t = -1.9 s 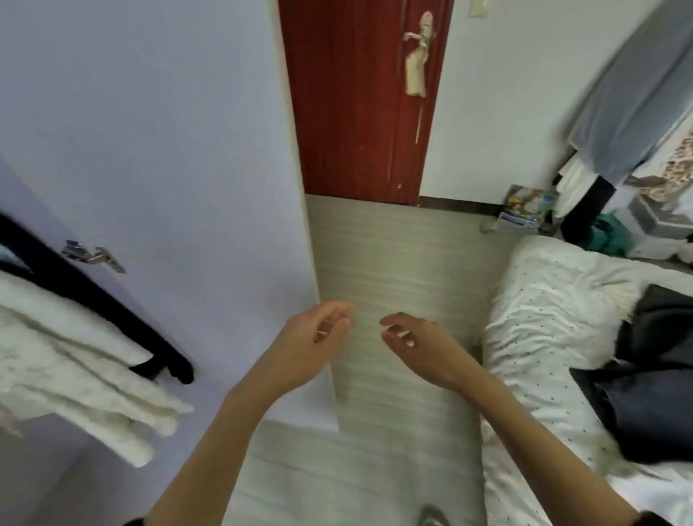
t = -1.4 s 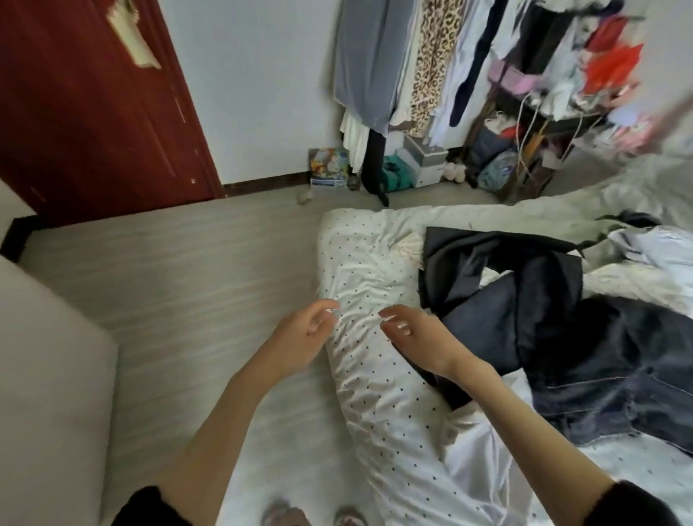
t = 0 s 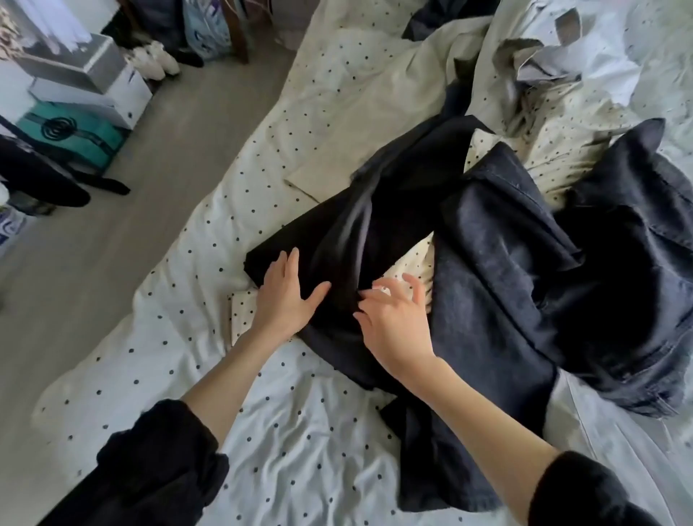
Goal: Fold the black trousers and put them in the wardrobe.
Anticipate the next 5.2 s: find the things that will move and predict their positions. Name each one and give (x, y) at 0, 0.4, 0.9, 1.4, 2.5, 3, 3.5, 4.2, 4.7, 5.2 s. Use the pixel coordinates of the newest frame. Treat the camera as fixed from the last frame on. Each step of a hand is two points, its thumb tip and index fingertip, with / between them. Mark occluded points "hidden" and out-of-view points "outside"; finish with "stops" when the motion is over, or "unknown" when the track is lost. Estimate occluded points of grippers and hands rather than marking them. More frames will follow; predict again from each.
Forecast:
black trousers: (352, 233) (346, 286) (335, 353) (360, 397) (308, 378) (305, 399) (270, 396) (265, 391) (254, 379) hidden
left hand: (326, 280)/(290, 247) (326, 340)/(331, 337) (286, 388)/(304, 377) (312, 351)/(300, 346) (251, 349)/(271, 322) (251, 377)/(247, 371) (173, 335)/(162, 333) (140, 356)/(155, 320) (155, 307)/(154, 307) unknown
right hand: (364, 313)/(364, 317) (343, 396)/(338, 402) (367, 338)/(371, 353) (417, 471)/(427, 501) (333, 334)/(361, 294) (339, 368)/(354, 378) (328, 330)/(340, 298) (306, 289)/(359, 266) (304, 297)/(327, 296) unknown

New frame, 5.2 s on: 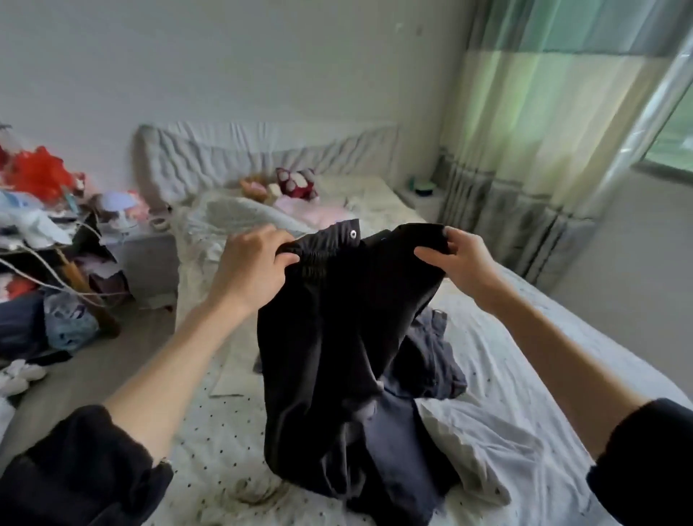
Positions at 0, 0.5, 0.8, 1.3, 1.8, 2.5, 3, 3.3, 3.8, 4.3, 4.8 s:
black trousers: (336, 342) (670, 226) outside outside outside outside (521, 309) (476, 324) (455, 364) (455, 364) (482, 360)
left hand: (294, 255)/(290, 244) outside outside outside outside outside (434, 259)/(438, 261) (361, 283)/(369, 285) (416, 333)/(417, 324) (551, 417)/(535, 402) (510, 357)/(512, 354)
right hand: (414, 253)/(416, 244) outside outside outside outside outside (566, 319)/(566, 313) (478, 338)/(472, 326) (485, 368)/(476, 364) (582, 402)/(570, 392) (571, 339)/(576, 342)

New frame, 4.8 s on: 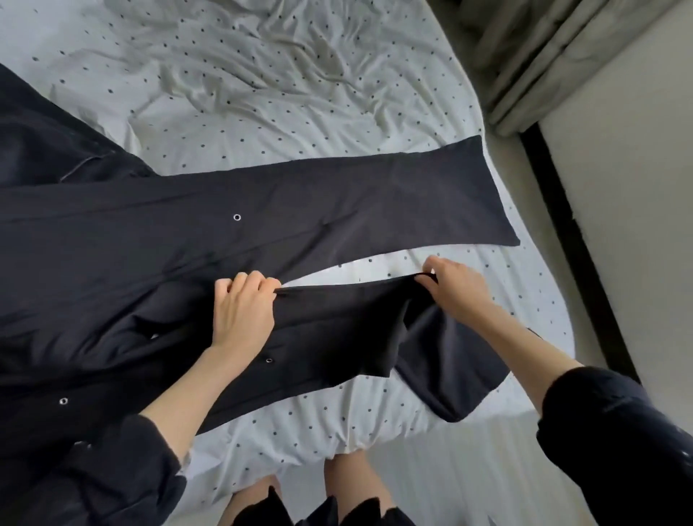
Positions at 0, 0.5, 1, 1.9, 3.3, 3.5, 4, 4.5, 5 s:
black trousers: (195, 304) (244, 295) (249, 296) (249, 302) (295, 237) (291, 247) (300, 247) (227, 244) (227, 244)
left hand: (262, 299)/(269, 293) (339, 334)/(354, 294) (343, 355)/(352, 315) (250, 420)/(276, 364) (187, 195)/(185, 195) (218, 196)/(214, 196) (293, 177)/(288, 177) (217, 261)/(205, 234) (109, 416)/(71, 368)
right hand: (419, 271)/(429, 273) (495, 305)/(498, 307) (486, 279)/(484, 253) (475, 391)/(478, 341) (479, 161)/(473, 162) (469, 155)/(465, 159) (446, 143)/(456, 129) (379, 209)/(386, 183) (197, 332)/(161, 293)

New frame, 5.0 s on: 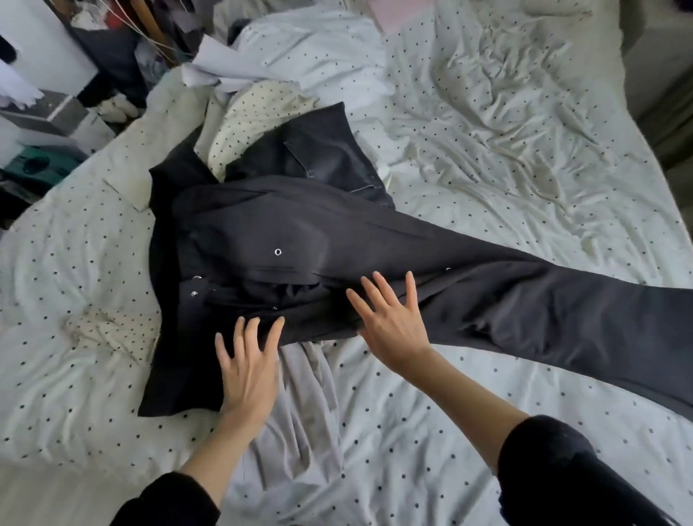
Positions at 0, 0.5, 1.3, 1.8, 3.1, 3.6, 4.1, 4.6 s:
black trousers: (379, 277) (388, 283) (378, 285) (378, 283) (425, 298) (381, 291) (401, 290) (420, 299)
left hand: (267, 377)/(274, 322) (209, 333)/(223, 315) (233, 176)/(229, 178) (182, 206)/(184, 208) (359, 239)/(346, 237) (291, 246)/(280, 234) (413, 256)/(404, 220) (393, 251)/(400, 238)
right hand: (372, 348)/(364, 301) (358, 326)/(362, 324) (356, 191)/(365, 179) (263, 241)/(273, 207) (383, 217)/(364, 220) (339, 244)/(343, 229) (460, 244)/(423, 251) (446, 291)/(458, 264)

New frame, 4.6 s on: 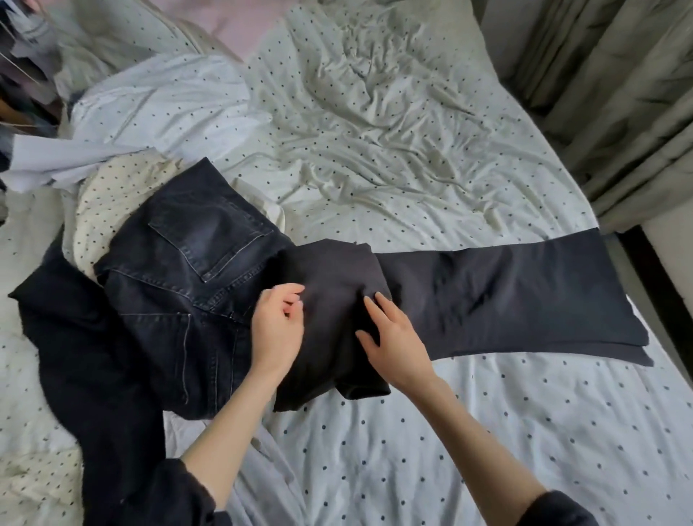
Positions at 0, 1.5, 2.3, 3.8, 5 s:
black trousers: (363, 314) (478, 300) (526, 299) (608, 292) (580, 322)
left hand: (295, 302)/(299, 286) (427, 283)/(410, 272) (548, 282)/(490, 259) (656, 325)/(616, 292) (532, 311)/(580, 296)
right hand: (359, 326)/(365, 292) (503, 303)/(491, 281) (548, 288)/(535, 282) (661, 279)/(616, 289) (581, 337)/(603, 303)

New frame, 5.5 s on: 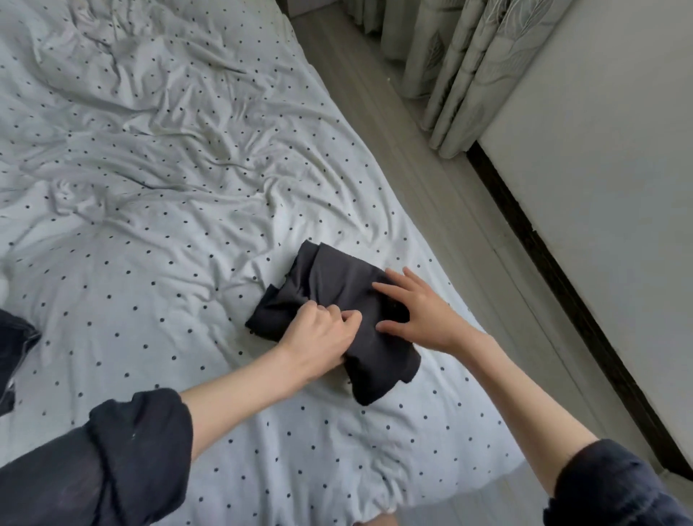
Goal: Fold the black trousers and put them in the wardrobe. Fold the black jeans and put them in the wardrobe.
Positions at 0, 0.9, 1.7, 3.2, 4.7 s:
black trousers: (341, 309) (355, 312) (402, 385) hidden hidden
left hand: (322, 361)/(328, 338) (319, 337)/(359, 278) (345, 386)/(400, 359) unknown
right hand: (373, 323)/(370, 277) (345, 346)/(371, 285) (405, 427)/(430, 389) unknown

